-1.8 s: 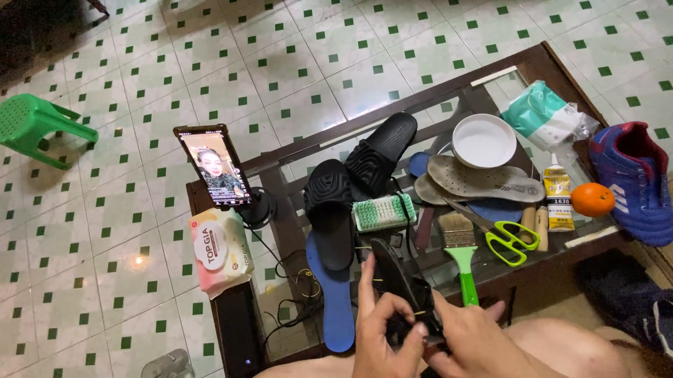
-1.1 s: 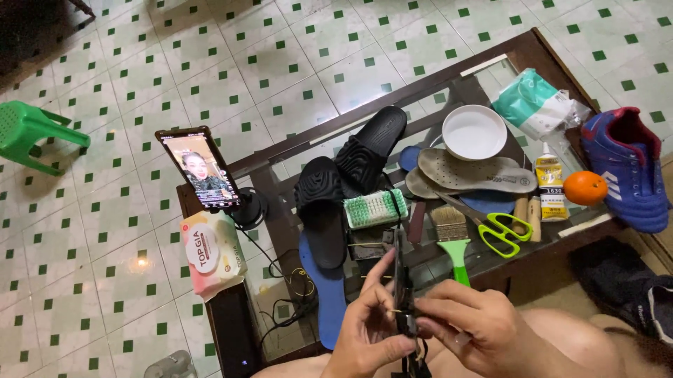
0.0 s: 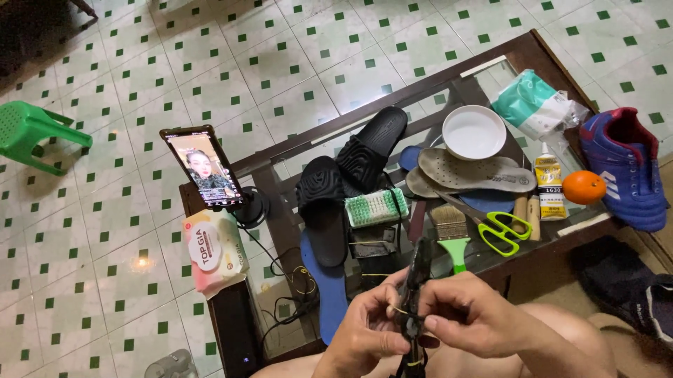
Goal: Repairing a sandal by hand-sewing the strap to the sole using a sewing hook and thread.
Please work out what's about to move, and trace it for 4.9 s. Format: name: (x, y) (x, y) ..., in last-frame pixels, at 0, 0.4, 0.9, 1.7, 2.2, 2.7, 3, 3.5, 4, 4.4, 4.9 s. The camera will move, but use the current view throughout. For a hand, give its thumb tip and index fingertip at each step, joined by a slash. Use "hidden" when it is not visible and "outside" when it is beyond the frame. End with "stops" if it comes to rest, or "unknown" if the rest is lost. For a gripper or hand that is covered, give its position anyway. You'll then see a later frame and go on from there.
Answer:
black camouflage-strap sandal with rubber bands: (413, 313) (408, 311) (409, 310) (416, 309) (410, 305) (397, 298) (396, 297) (399, 298) (399, 298) (409, 310) (409, 312)
metal tweezers: (467, 315) (459, 293) (466, 302) (476, 328) (509, 304) (469, 316) (458, 307) (448, 301) (451, 304) (470, 319) (457, 324)
left hand: (412, 340)/(386, 319) (405, 325)/(384, 320) (412, 308)/(387, 321) (404, 315)/(390, 317) (394, 314)/(390, 314) (376, 304)/(387, 299) (372, 303)/(377, 308) (378, 305)/(381, 309) (377, 307)/(380, 314) (376, 308)/(402, 296) (372, 305)/(380, 307)
right hand: (423, 323)/(429, 325) (421, 313)/(422, 320) (426, 323)/(423, 325) (433, 332)/(418, 324) (560, 308)/(479, 303) (455, 328)/(443, 315) (462, 320)/(436, 308) (457, 303)/(427, 306) (466, 305)/(437, 313) (485, 334)/(446, 323) (468, 340)/(432, 330)

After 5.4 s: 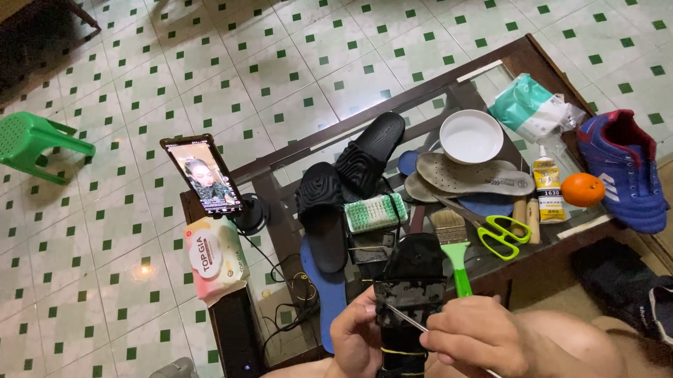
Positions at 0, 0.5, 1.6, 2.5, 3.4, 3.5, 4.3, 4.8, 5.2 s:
metal tweezers: (441, 340) (454, 320) (481, 317) (457, 335) (465, 314) (467, 313) (464, 308) (474, 316) (469, 319)
left hand: (373, 306)/(388, 303) (373, 305)/(393, 302) (381, 310)/(411, 293) (372, 306)/(390, 304) (376, 310)/(397, 300) (376, 310)/(398, 299) (379, 306)/(408, 293) (381, 308)/(409, 292) (378, 308)/(404, 294)
right hand: (442, 356)/(424, 338) (461, 349)/(440, 323) (502, 334)/(467, 312) (467, 349)/(442, 332) (490, 328)/(452, 308) (493, 329)/(454, 306) (482, 318)/(448, 305) (497, 319)/(464, 308) (466, 328)/(446, 314)

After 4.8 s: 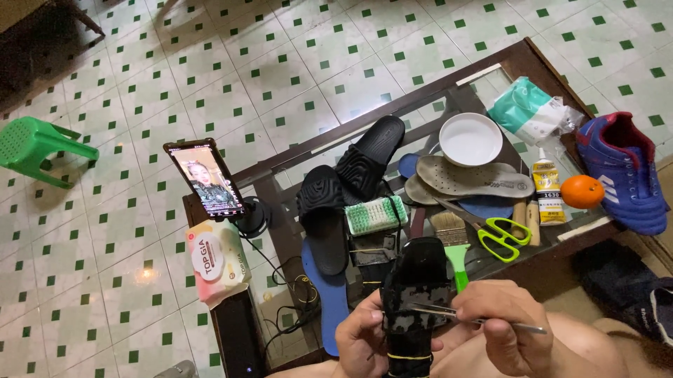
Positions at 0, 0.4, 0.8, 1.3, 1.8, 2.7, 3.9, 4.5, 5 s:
black camouflage-strap sandal with rubber bands: (413, 314) (410, 312) (411, 313) (413, 313) (408, 309) (404, 307) (394, 299) (404, 303) (413, 300)
metal tweezers: (474, 318) (470, 321) (475, 316) (477, 314) (478, 312) (452, 300) (501, 319) (440, 333) (428, 345)
left hand: (382, 311)/(411, 294) (379, 310)/(405, 296) (383, 312)/(413, 292) (384, 314)/(414, 294) (377, 312)/(404, 291) (369, 308)/(389, 298) (377, 311)/(382, 315) (383, 314)/(383, 319) (385, 304)/(388, 307)
right hand: (497, 321)/(464, 310) (466, 330)/(446, 316) (467, 320)/(447, 309) (475, 317)/(452, 304) (480, 318)/(453, 305) (459, 294)/(434, 299) (524, 333)/(477, 312) (425, 316)/(414, 306) (411, 325)/(413, 323)

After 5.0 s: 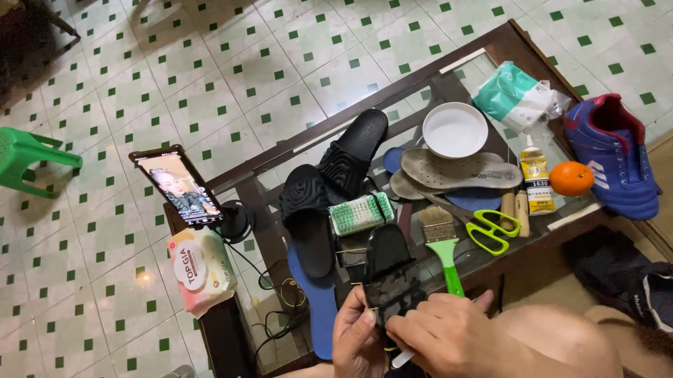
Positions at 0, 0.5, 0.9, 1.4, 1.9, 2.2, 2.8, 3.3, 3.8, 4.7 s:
black camouflage-strap sandal with rubber bands: (395, 303) (395, 308) (401, 310) (393, 307) (397, 310) (400, 314) (391, 308) (388, 311) (393, 310) (382, 308)
metal tweezers: (410, 352) (436, 348) (459, 344) (449, 325) (432, 331) (435, 321) (400, 341) (444, 320) (431, 334) (393, 336)
left hand: (368, 309)/(372, 311) (376, 323)/(383, 285) (379, 325)/(391, 279) (369, 326)/(385, 291) (373, 328)/(388, 285) (379, 327)/(392, 298) (365, 321)/(387, 283) (364, 321)/(386, 286) (367, 323)/(386, 296) (359, 315)/(377, 286)
right hand: (391, 331)/(394, 329) (449, 334)/(436, 320) (442, 354)/(475, 354) (450, 340)/(421, 328) (452, 350)/(416, 338) (438, 330)/(421, 333) (395, 373)/(393, 347) (465, 338)/(422, 327) (457, 355)/(408, 345) (386, 364)/(385, 341)

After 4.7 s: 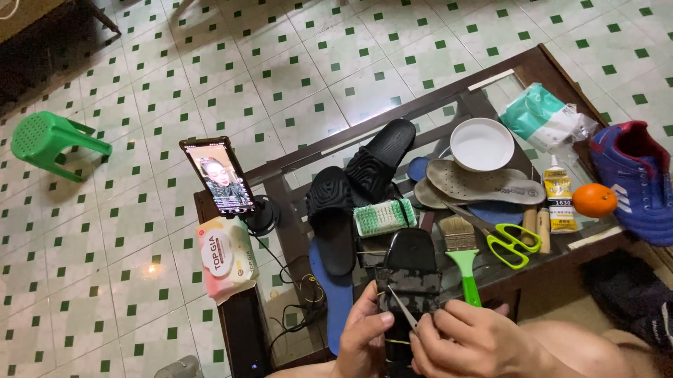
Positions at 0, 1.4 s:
metal tweezers: (420, 332) (454, 319)
left hand: (387, 309)/(404, 284) (392, 324)/(404, 287)
right hand: (412, 358)/(412, 336) (487, 311)/(440, 326)

